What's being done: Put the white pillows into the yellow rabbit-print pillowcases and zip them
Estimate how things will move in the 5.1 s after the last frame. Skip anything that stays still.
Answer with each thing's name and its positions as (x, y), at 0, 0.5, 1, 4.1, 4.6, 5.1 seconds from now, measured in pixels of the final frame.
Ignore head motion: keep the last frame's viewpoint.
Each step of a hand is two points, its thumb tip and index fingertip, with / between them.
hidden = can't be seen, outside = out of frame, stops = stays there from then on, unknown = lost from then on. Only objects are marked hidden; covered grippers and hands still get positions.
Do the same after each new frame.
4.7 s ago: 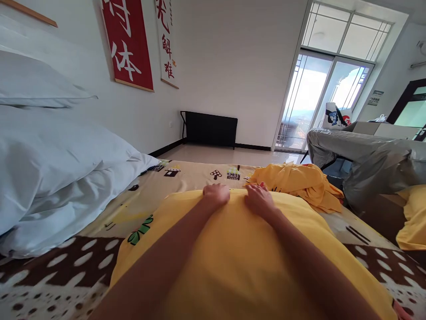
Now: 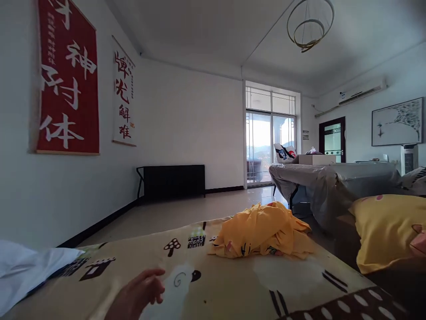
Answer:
yellow rabbit-print pillowcase: (260, 230) (260, 230) hidden outside outside outside

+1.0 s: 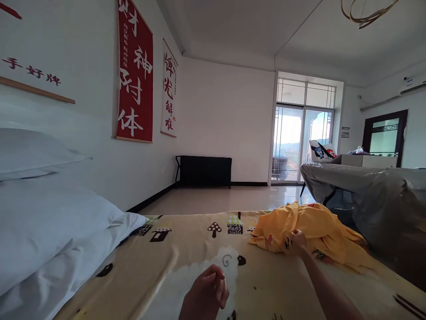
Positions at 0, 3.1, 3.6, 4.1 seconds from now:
yellow rabbit-print pillowcase: hidden (198, 309) (224, 293) (240, 292)

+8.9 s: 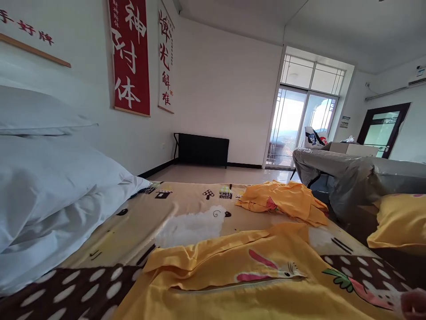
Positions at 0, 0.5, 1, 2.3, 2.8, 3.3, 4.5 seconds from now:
yellow rabbit-print pillowcase: (236, 284) (235, 281) (216, 264) (232, 266) (234, 281) (236, 287) (235, 286)

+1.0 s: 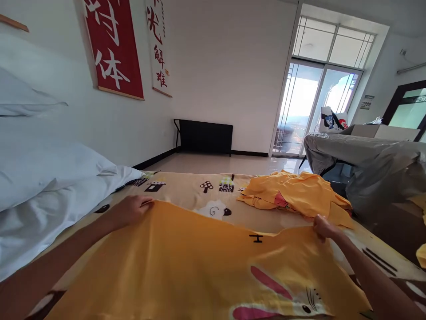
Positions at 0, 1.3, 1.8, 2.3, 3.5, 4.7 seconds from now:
yellow rabbit-print pillowcase: (210, 276) (231, 275) (233, 292) (233, 315) (232, 311) (232, 307)
left hand: (153, 203)/(153, 210) (107, 260)/(116, 263) unknown
right hand: (316, 230)/(315, 234) (359, 281)/(349, 268) outside outside outside outside

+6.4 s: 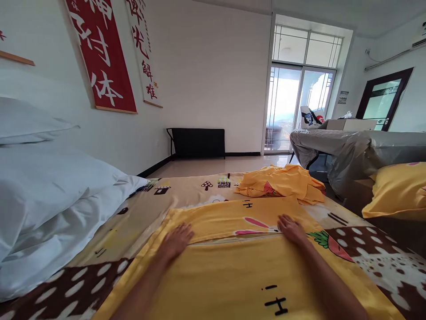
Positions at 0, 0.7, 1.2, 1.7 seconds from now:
yellow rabbit-print pillowcase: (240, 262) (234, 249) (229, 251) (230, 256)
left hand: (194, 235)/(195, 227) (225, 219)/(224, 213) (183, 217)/(180, 211) (185, 211)/(183, 203)
right hand: (279, 223)/(276, 219) (235, 217)/(233, 213) (288, 204)/(289, 200) (291, 205)/(292, 200)

